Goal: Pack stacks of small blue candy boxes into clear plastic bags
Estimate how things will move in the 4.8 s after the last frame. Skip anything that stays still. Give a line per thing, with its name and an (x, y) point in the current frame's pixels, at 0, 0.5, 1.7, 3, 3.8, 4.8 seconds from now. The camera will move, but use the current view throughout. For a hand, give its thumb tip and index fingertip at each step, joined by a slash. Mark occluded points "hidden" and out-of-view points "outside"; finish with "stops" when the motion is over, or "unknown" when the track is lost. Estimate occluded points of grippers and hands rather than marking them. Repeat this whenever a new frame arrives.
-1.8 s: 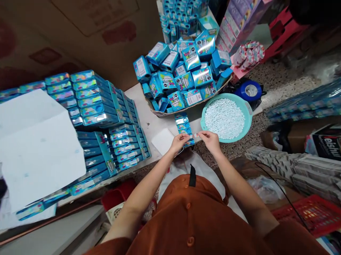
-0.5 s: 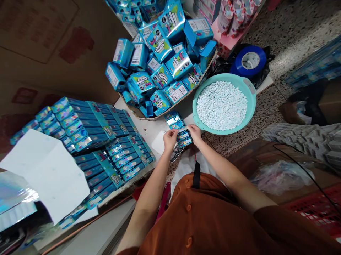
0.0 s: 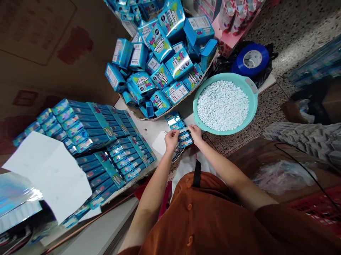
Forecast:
holographic sticker sheet with white backing: (49, 174) (49, 174) (49, 174) (15, 184) (48, 236) (98, 248)
left hand: (179, 131)/(179, 131) (178, 131)/(178, 132) (178, 131)/(170, 130) outside outside outside
right hand: (189, 126)/(188, 128) (188, 126)/(188, 128) (186, 128)/(189, 127) (129, 157)/(136, 149) outside outside

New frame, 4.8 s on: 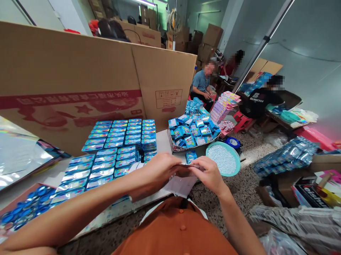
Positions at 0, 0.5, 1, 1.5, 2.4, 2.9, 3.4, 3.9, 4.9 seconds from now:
holographic sticker sheet with white backing: (173, 181) (164, 188) (163, 188) (161, 190) (158, 195) (159, 196) (176, 184) (177, 183) (171, 184)
left hand: (182, 168)/(178, 173) (183, 165)/(183, 166) (183, 164)/(181, 168) (182, 162)/(182, 167) (182, 164)/(183, 169) (183, 163)/(184, 168) (187, 161)/(183, 171) (186, 161)/(184, 170) (180, 173)/(180, 166)
right hand: (190, 167)/(190, 166) (191, 166)/(186, 159) (191, 168)/(187, 160) (188, 167)/(185, 159) (186, 170)/(184, 162) (188, 169)/(186, 163) (190, 168)/(187, 159) (190, 166)/(188, 157) (196, 163)/(196, 162)

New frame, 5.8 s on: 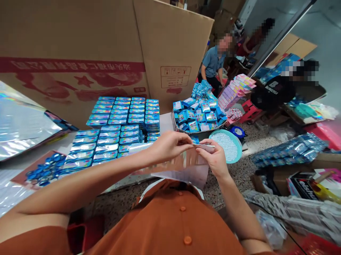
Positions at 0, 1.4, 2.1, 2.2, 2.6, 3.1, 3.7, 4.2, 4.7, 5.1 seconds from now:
holographic sticker sheet with white backing: (173, 163) (182, 167) (186, 160) (187, 161) (193, 165) (199, 152) (195, 173) (190, 171) (193, 166) (193, 167)
left hand: (194, 147)/(194, 148) (196, 151)/(197, 151) (174, 148)/(170, 151) (176, 148)/(171, 153) (177, 148)/(174, 149) (175, 177)/(178, 175) (200, 159)/(200, 161) (192, 152)/(193, 156) (196, 149)/(199, 149) (197, 153)/(204, 153)
right hand: (196, 149)/(199, 143) (201, 155)/(201, 153) (214, 152)/(215, 150) (216, 151)/(217, 147) (224, 149)/(225, 140) (238, 152)/(238, 152) (199, 164)/(197, 158) (201, 155)/(199, 150) (202, 153)/(197, 144) (203, 152)/(198, 145)

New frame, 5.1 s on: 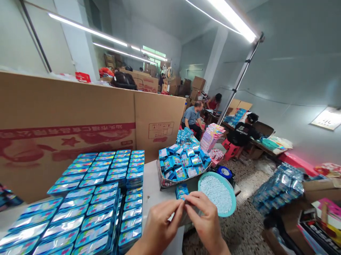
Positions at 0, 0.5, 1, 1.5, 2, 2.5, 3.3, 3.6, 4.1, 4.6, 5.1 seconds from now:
holographic sticker sheet with white backing: (180, 228) (181, 223) (189, 211) (171, 235) (172, 240) (170, 241) (175, 209) (183, 211) (200, 207) (197, 214) (191, 225)
left hand: (183, 208)/(189, 206) (181, 203)/(185, 205) (180, 202)/(184, 204) (181, 206)/(184, 194) (182, 211)/(182, 210) (181, 208)/(180, 219) (169, 188)/(166, 201) (168, 192)/(167, 203) (186, 209)/(190, 196) (184, 211)/(186, 211) (187, 221)/(188, 221)
right hand: (188, 205)/(183, 198) (187, 208)/(182, 197) (185, 208)/(187, 194) (184, 210)/(182, 213) (184, 213)/(183, 220) (185, 213)/(187, 223) (201, 214)/(192, 223) (206, 202)/(195, 200) (200, 206)/(198, 205) (202, 207)/(195, 203) (197, 224)/(195, 207)

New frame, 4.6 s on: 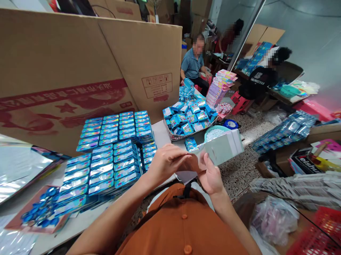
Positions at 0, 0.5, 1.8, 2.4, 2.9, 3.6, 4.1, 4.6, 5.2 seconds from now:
holographic sticker sheet with white backing: (202, 157) (198, 164) (191, 171) (189, 170) (173, 154) (92, 168) stops
narrow shiny sticker strip: hidden hidden hidden hidden (214, 154) (208, 147) (204, 144) (198, 142) (196, 144)
left hand: (189, 158)/(191, 157) (192, 165)/(193, 164) (189, 160)/(188, 161) (188, 157)/(188, 158) (150, 132)/(149, 132) (156, 137)/(154, 131) (199, 142)/(198, 145) (196, 141)/(195, 143) (194, 143)/(193, 145)
right hand: (206, 154)/(200, 151) (201, 166)/(199, 155) (196, 164)/(192, 156) (195, 161)/(191, 157) (225, 147)/(227, 147) (209, 145)/(210, 147) (205, 140)/(205, 142) (202, 141)/(202, 140) (200, 143)/(199, 142)

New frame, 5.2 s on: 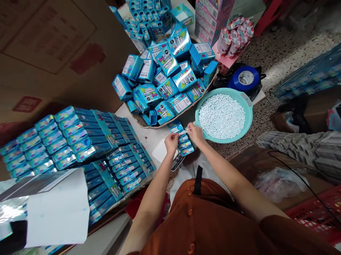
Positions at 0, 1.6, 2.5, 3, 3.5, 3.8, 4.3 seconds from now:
holographic sticker sheet with white backing: (53, 204) (82, 193) outside outside outside outside outside
left hand: (178, 134)/(178, 135) (32, 195)/(12, 191) outside outside outside outside outside
right hand: (189, 130)/(188, 128) (173, 161)/(178, 151) outside outside outside outside outside

